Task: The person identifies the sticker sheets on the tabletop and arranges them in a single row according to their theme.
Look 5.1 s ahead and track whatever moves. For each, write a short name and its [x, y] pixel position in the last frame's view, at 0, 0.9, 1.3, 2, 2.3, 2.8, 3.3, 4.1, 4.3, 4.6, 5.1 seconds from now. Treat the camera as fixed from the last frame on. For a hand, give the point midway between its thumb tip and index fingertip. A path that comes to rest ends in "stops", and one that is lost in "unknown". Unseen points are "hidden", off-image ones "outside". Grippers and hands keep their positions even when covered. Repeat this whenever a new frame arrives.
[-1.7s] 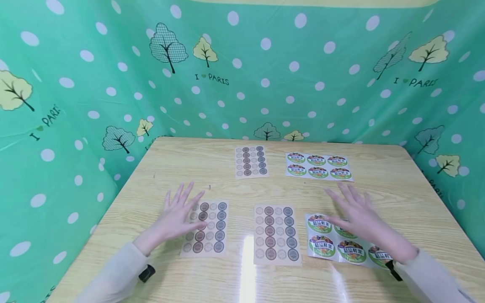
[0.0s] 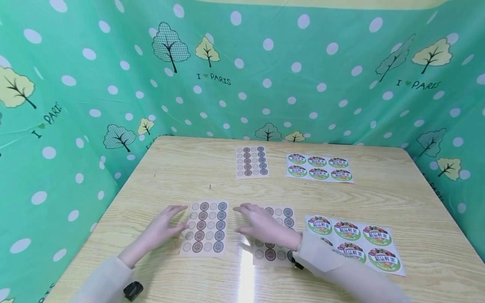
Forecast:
beige sheet of round stickers: [205, 228] [205, 228] [205, 227] [205, 227] [205, 228] [204, 228] [203, 226] [194, 214] [190, 211] [186, 207] [179, 204]
left hand: [183, 217] [183, 223] [185, 226] [182, 221] [179, 219] [181, 216] [181, 214] [172, 203] [169, 200] [167, 197] [158, 193]
right hand: [231, 221] [220, 224] [217, 227] [216, 231] [219, 228] [221, 227] [220, 221] [214, 207] [210, 204] [206, 202] [197, 198]

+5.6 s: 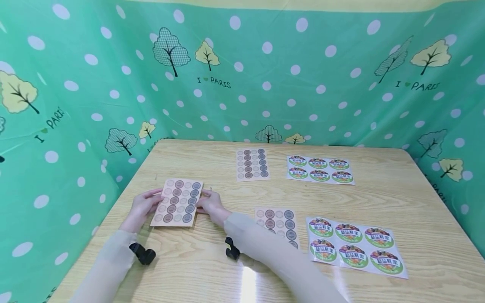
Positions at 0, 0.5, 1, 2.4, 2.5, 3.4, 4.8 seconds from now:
left hand: [157, 194] [154, 195] [152, 196] [150, 198] [151, 197] [186, 194] [243, 208]
right hand: [194, 199] [189, 199] [187, 198] [184, 199] [185, 199] [212, 203] [281, 212]

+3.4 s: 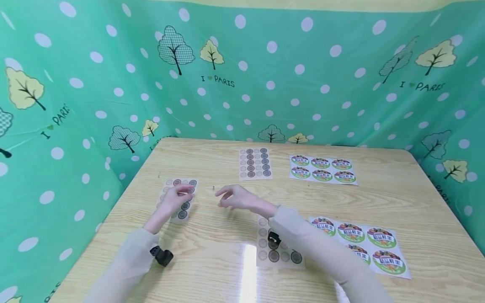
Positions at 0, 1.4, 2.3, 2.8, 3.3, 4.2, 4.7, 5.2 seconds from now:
beige sheet of round stickers: [280, 237] [280, 237] [280, 237] [280, 236] [280, 236] [279, 236] [273, 232] [253, 221]
left hand: [189, 192] [246, 206] [260, 212] [260, 214] [261, 215] [262, 216] [257, 206] [236, 197]
right hand: [215, 202] [284, 211] [291, 215] [293, 217] [292, 218] [291, 217] [286, 208] [269, 199]

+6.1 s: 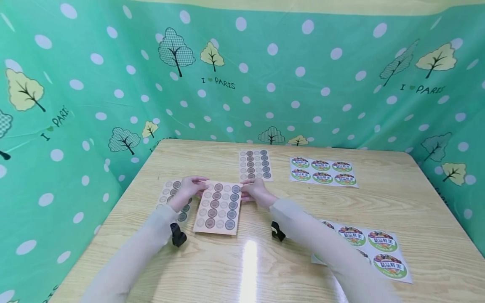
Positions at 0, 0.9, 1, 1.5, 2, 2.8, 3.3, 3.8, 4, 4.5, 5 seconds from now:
left hand: [204, 183] [196, 181] [196, 182] [197, 183] [197, 183] [205, 177] [218, 174] [230, 169] [232, 169] [236, 168] [236, 168]
right hand: [237, 188] [228, 185] [228, 185] [229, 185] [229, 185] [235, 182] [250, 177] [259, 173] [261, 173] [264, 170] [265, 170]

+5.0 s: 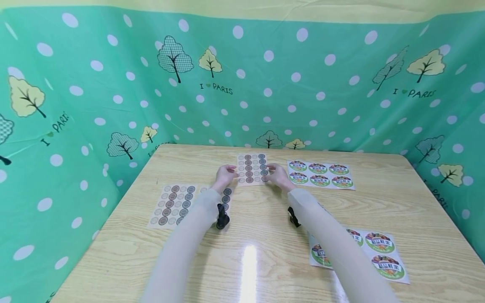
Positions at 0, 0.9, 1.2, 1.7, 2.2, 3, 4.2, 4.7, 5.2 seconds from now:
beige sheet of round stickers: [253, 168] [253, 169] [253, 168] [253, 168] [253, 167] [253, 165] [256, 171] [260, 179] [261, 189]
left hand: [235, 172] [236, 173] [235, 173] [237, 174] [236, 173] [236, 173] [237, 176] [240, 183] [241, 192]
right hand: [263, 172] [263, 173] [264, 173] [264, 174] [266, 172] [267, 173] [271, 179] [275, 187] [277, 197]

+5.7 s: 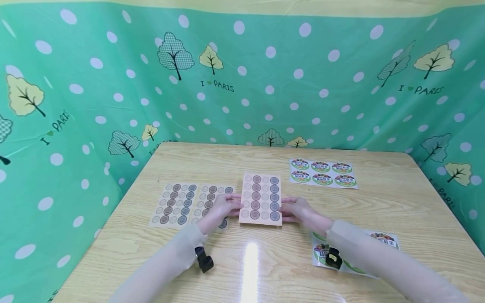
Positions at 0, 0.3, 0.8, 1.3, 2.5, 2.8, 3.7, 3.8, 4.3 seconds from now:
beige sheet of round stickers: [261, 199] [259, 202] [255, 207] [254, 207] stops
left hand: [240, 202] [237, 206] [234, 209] [232, 211] stops
right hand: [278, 207] [275, 211] [272, 215] [270, 215] stops

